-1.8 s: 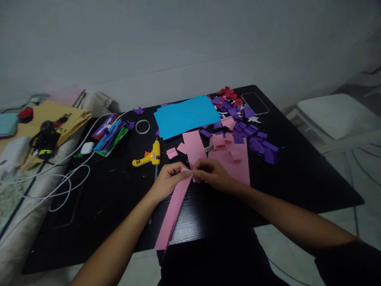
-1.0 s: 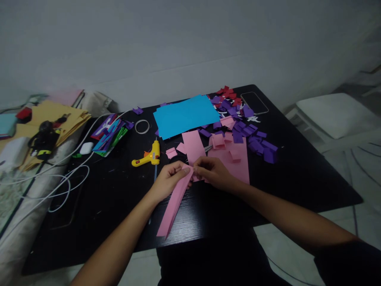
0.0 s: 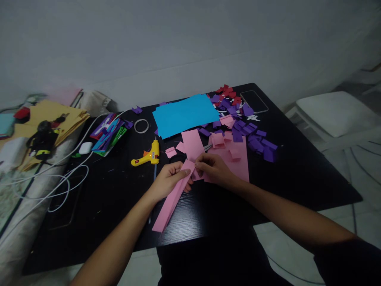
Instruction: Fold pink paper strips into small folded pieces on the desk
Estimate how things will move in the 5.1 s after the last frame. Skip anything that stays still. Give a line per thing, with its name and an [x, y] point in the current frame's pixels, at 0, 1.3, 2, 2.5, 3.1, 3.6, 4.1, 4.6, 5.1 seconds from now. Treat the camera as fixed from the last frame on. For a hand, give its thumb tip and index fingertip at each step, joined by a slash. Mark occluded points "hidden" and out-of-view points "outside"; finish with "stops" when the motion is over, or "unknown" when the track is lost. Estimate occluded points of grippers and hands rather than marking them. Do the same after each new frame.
long folded pink paper strip: [174, 195] [186, 172] [206, 193] [209, 191] [210, 198] [212, 197] [216, 192] stops
left hand: [193, 169]/[190, 176] [167, 152]/[165, 161] [191, 168]/[184, 175] [188, 165]/[184, 176] [187, 168]/[187, 179] [189, 173]/[190, 164] [190, 175]/[192, 169] stops
right hand: [195, 165]/[198, 170] [192, 183]/[189, 184] [189, 175]/[188, 184] [189, 172]/[191, 178] [189, 171]/[195, 176] [191, 168]/[195, 173] [191, 171]/[195, 176] stops

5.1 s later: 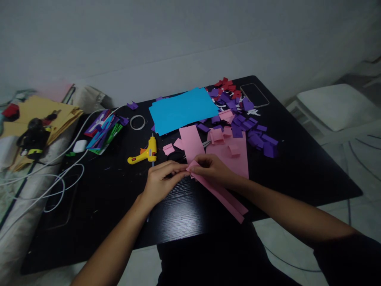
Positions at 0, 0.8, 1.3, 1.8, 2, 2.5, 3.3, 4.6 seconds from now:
left hand: [189, 173]/[190, 168] [189, 173]/[191, 168] [188, 173]/[190, 169] [188, 173]/[190, 169] [188, 173]/[190, 169] [188, 174]/[190, 169] [188, 173]/[190, 168] [186, 170]/[186, 175]

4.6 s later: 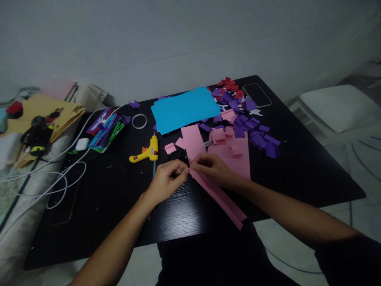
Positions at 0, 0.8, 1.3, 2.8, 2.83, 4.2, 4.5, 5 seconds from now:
long folded pink paper strip: [216, 193] [212, 185] [213, 187] [201, 177] [201, 177] [192, 168] [190, 167] [187, 165]
left hand: [188, 169]/[187, 174] [183, 164]/[183, 169] [187, 164]/[186, 170] [177, 156]/[174, 162] [176, 155]/[174, 162] [180, 158]/[178, 168] [186, 162]/[183, 171] [184, 162]/[181, 170]
right hand: [190, 166]/[192, 169] [188, 169]/[187, 178] [186, 171]/[185, 179] [185, 172]/[186, 181] [185, 171]/[186, 181] [187, 169]/[185, 178] [186, 170]/[187, 180] [186, 171]/[186, 181]

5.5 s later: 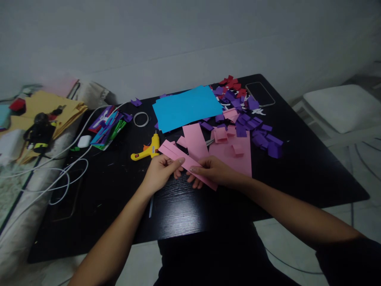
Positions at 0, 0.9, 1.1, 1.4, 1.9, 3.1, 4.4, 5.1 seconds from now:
long folded pink paper strip: [188, 163] [183, 159] [183, 159] [184, 159] [180, 157] [173, 153] [178, 157] [194, 169]
left hand: [184, 160]/[181, 168] [187, 161]/[183, 168] [187, 161]/[183, 169] [190, 163]/[186, 168] [188, 162]/[185, 168] [183, 158]/[180, 166] [175, 153]/[174, 162] [187, 160]/[184, 166]

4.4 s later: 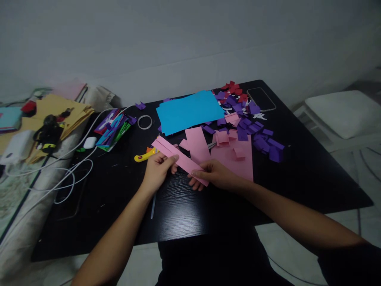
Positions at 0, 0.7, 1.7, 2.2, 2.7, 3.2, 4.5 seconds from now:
long folded pink paper strip: [181, 160] [197, 171] [199, 173] [195, 209] [202, 224] stops
left hand: [178, 156]/[177, 164] [190, 163]/[186, 168] [184, 157]/[182, 167] [176, 206]/[169, 218] [195, 242]/[203, 232] [192, 240]/[201, 234] [191, 240]/[204, 230]
right hand: [189, 173]/[189, 183] [189, 173]/[188, 181] [188, 174]/[189, 182] [210, 204]/[206, 200] [218, 233]/[210, 232] [217, 235]/[211, 234] [219, 232]/[213, 233]

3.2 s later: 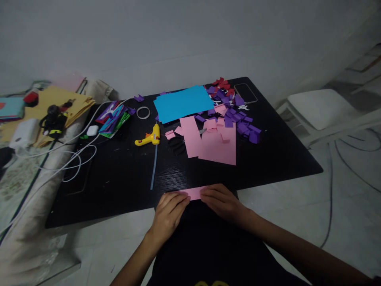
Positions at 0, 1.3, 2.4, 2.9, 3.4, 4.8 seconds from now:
left hand: [185, 204]/[192, 199] [184, 204]/[194, 196] [183, 204]/[194, 197] [184, 204]/[193, 196] [183, 204]/[194, 194] [164, 207]/[171, 200]
right hand: [205, 199]/[200, 198] [207, 198]/[202, 198] [213, 203]/[211, 199] [214, 205]/[202, 198] [216, 205]/[208, 197] [207, 203]/[195, 198]

